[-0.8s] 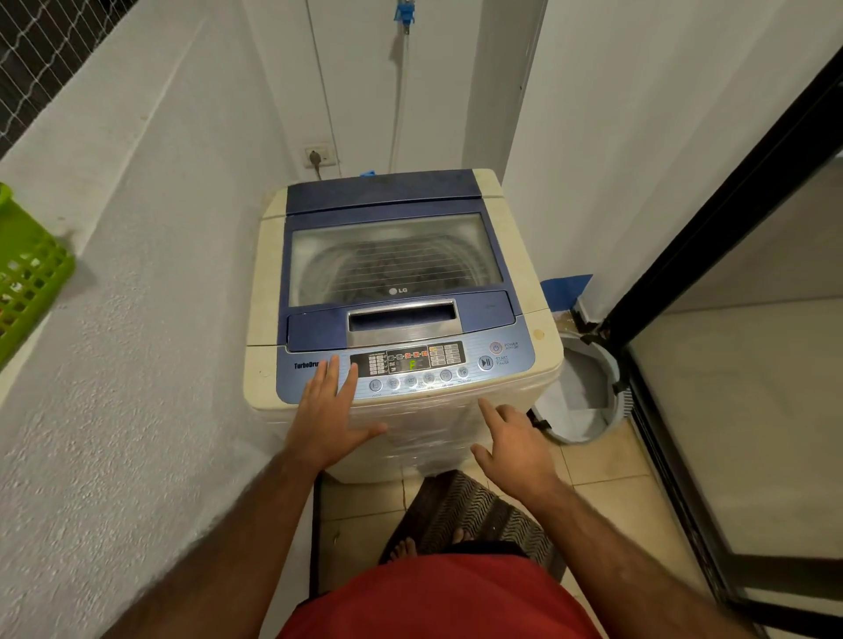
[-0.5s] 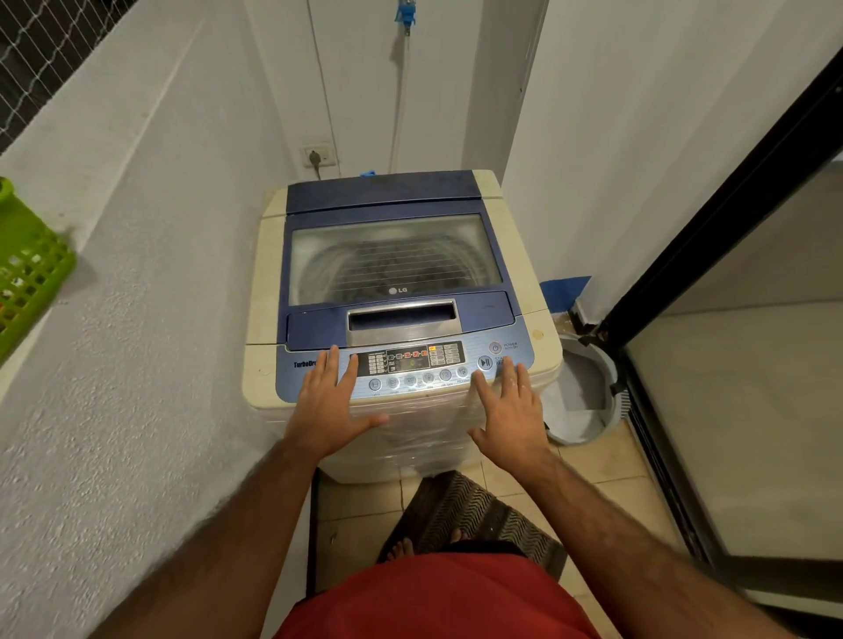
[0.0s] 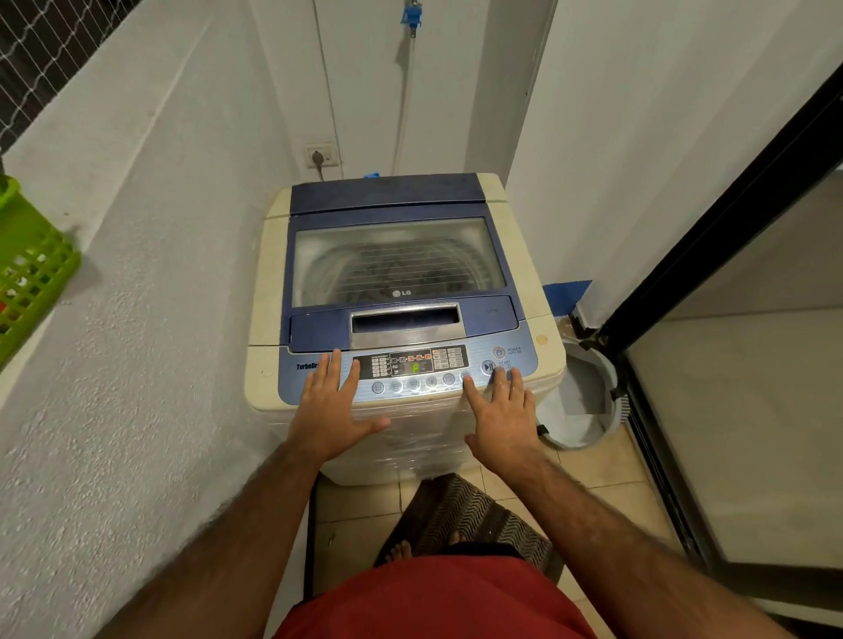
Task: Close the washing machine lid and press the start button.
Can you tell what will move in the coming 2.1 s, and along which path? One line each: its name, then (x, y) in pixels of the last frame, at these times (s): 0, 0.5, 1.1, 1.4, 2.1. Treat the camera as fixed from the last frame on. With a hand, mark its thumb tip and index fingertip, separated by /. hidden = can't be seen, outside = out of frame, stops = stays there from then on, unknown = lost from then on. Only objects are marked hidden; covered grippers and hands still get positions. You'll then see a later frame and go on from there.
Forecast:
right hand: (468, 433)/(470, 372) (482, 433)/(469, 367) (482, 426)/(505, 365) (481, 425)/(500, 362) (510, 410)/(494, 356)

